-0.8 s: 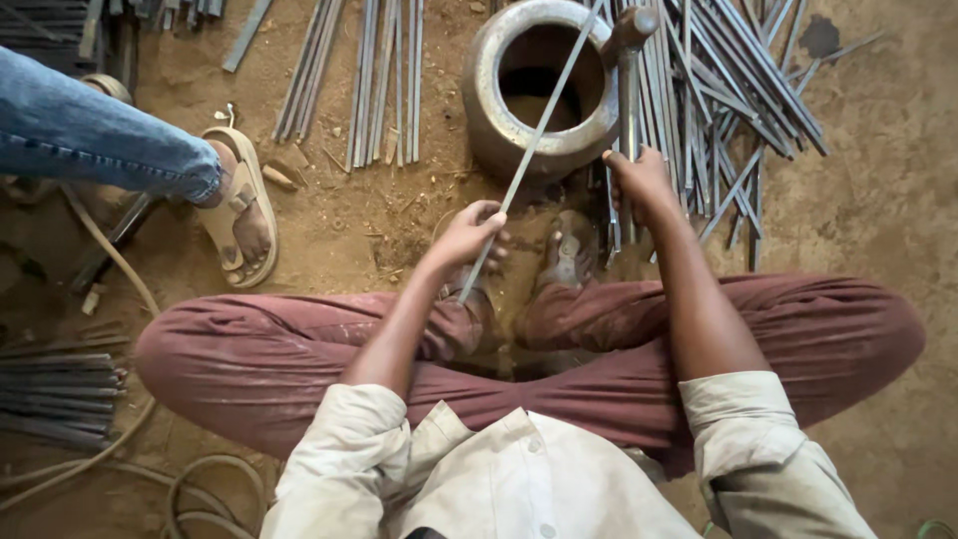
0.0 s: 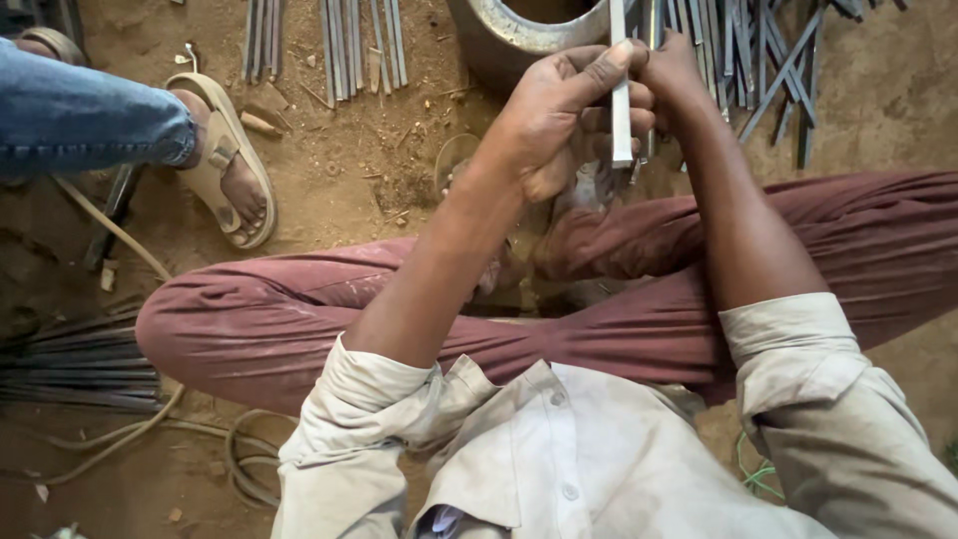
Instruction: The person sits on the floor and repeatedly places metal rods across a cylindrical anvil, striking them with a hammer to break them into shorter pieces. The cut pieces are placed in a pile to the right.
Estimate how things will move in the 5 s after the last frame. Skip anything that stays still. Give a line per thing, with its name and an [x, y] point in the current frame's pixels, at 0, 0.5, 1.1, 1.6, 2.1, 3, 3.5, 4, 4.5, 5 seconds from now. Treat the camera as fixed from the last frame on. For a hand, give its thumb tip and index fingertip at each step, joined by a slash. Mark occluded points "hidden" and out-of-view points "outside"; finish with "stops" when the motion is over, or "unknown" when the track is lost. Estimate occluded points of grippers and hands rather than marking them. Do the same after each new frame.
long thin metal rod: [618, 45] [616, 78] [597, 71] [495, 30] outside [512, 5] outside [571, 88] stops
hammer with steel handle: [653, 37] [650, 32] [642, 60] [643, 41] outside outside outside outside outside outside
left hand: [615, 53]/[635, 64] [620, 48]/[634, 72] [604, 29]/[609, 44] [441, 137]/[443, 144] [382, 132]/[370, 146] [468, 134]/[475, 148] [527, 140]/[515, 121] [655, 414]/[698, 411] [653, 418]/[671, 411] [643, 250]/[627, 244]
right hand: [622, 49]/[624, 50] [623, 53]/[626, 53] [617, 38]/[620, 50] [615, 40]/[628, 42] outside [630, 32]/[642, 37] [630, 55]/[641, 52] [720, 15]/[735, 1] outside outside

